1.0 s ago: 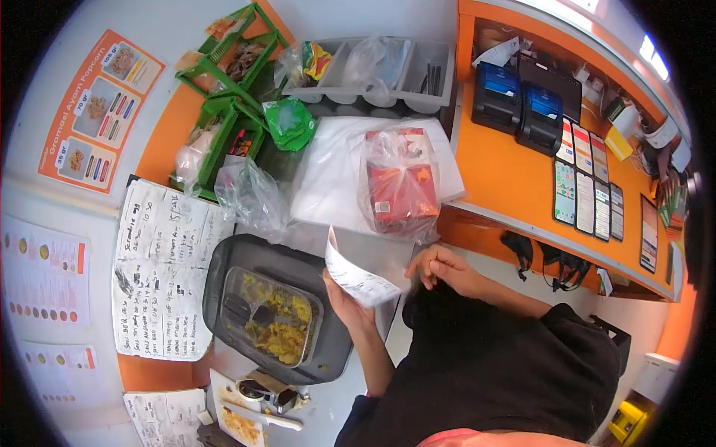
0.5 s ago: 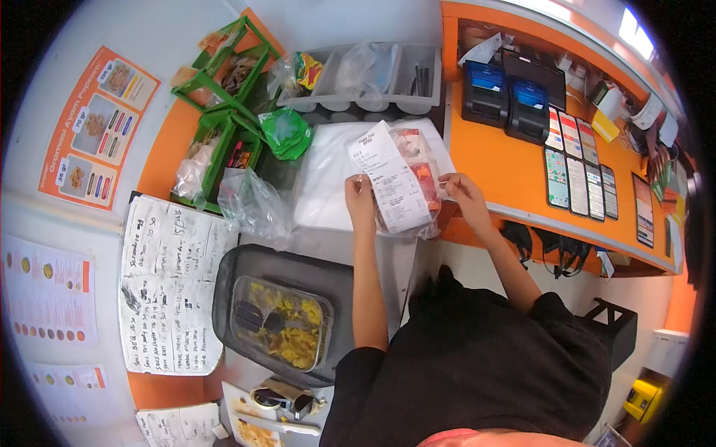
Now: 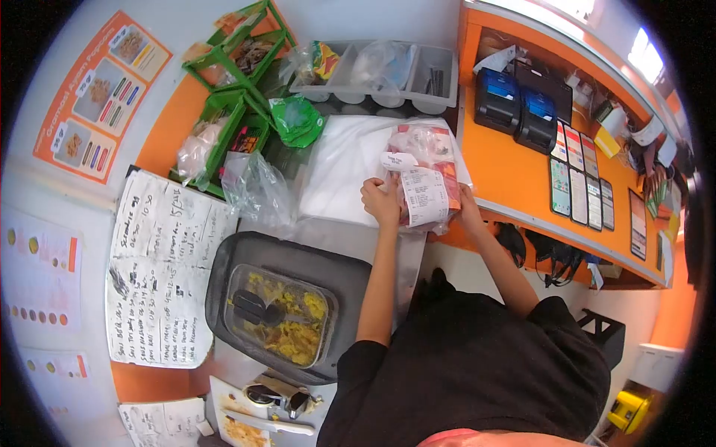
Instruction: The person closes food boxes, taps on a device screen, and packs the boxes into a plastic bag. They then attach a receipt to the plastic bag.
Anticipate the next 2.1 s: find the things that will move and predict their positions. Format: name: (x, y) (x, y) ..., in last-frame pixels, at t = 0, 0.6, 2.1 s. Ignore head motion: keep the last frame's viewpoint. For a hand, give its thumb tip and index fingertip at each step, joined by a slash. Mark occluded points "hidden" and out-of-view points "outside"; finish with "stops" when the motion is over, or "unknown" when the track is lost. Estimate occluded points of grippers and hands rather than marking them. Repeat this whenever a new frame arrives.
white paper receipt: (421, 190) (420, 175) (448, 152)
clear plastic bag with red food boxes: (423, 177) (415, 174) (434, 152)
left hand: (391, 177)/(378, 184) (420, 201)/(401, 176) (422, 202)/(419, 190)
right hand: (458, 185)/(446, 185) (455, 178)/(435, 174) (444, 34)/(455, 41)

